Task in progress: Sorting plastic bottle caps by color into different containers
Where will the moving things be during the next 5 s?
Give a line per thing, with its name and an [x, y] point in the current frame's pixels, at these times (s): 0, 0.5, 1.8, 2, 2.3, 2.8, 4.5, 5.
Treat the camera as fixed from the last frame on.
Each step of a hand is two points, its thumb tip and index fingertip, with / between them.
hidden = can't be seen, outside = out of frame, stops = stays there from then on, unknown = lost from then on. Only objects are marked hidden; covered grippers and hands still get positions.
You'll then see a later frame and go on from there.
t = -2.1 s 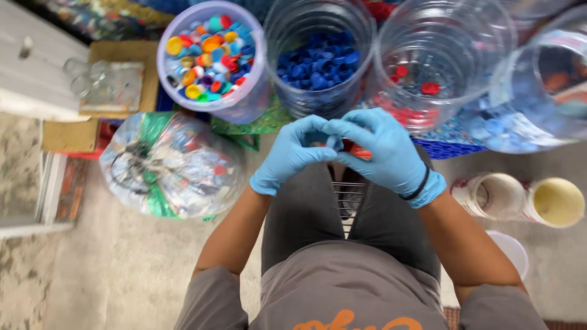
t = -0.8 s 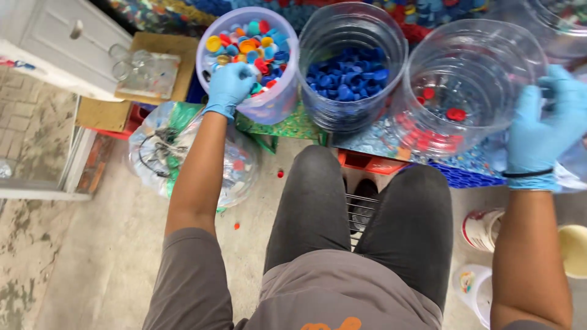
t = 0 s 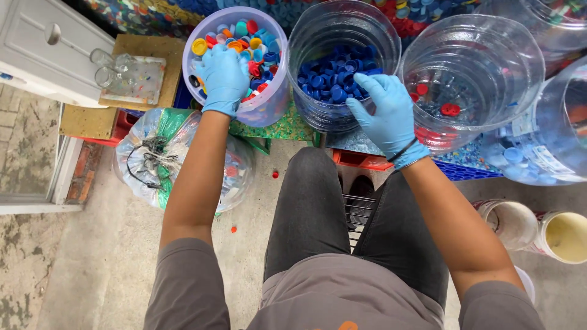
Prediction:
left hand: [246, 66]/[241, 64] [437, 69]/[431, 74] [244, 56]/[245, 39] [263, 48]/[257, 49] [264, 47]/[247, 34] [250, 43]/[243, 35] [432, 99]/[441, 66] [228, 55]/[227, 44]
right hand: [349, 99]/[358, 74] [423, 77]/[441, 56] [413, 95]/[421, 79] [402, 100]/[410, 82] [406, 104]/[414, 85] [413, 105]/[419, 87] [494, 84]/[509, 79] outside

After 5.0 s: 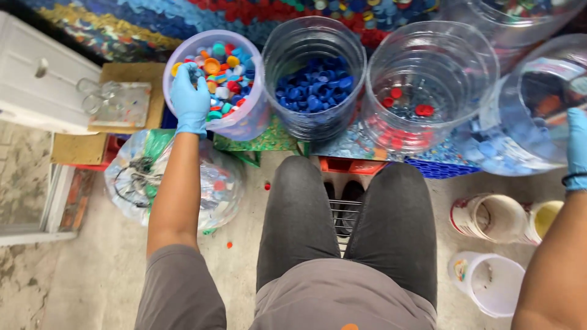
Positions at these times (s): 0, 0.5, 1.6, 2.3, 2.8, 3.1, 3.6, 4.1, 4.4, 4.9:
light blue bottle cap: hidden hidden [317, 108] outside hidden hidden hidden hidden hidden hidden
left hand: [201, 81]/[199, 70] [216, 58]/[212, 48] [322, 117]/[319, 92] [238, 85]/[234, 79] [221, 69]/[224, 53] [222, 66]/[223, 54] [218, 63]/[216, 47] [229, 59]/[222, 59] [227, 68]/[219, 52] [224, 67]/[228, 61]

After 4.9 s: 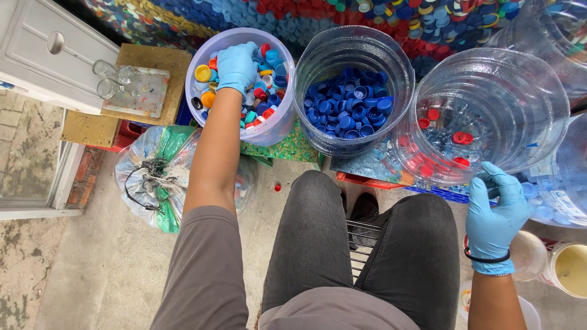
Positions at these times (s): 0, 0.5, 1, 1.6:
light blue bottle cap: hidden hidden [382, 148] outside
left hand: [251, 62]/[256, 55] [269, 59]/[273, 53] [389, 152]/[392, 136] [267, 75]/[266, 70]
right hand: [480, 177]/[486, 164] [441, 170]/[448, 153] [379, 162]/[389, 138] outside

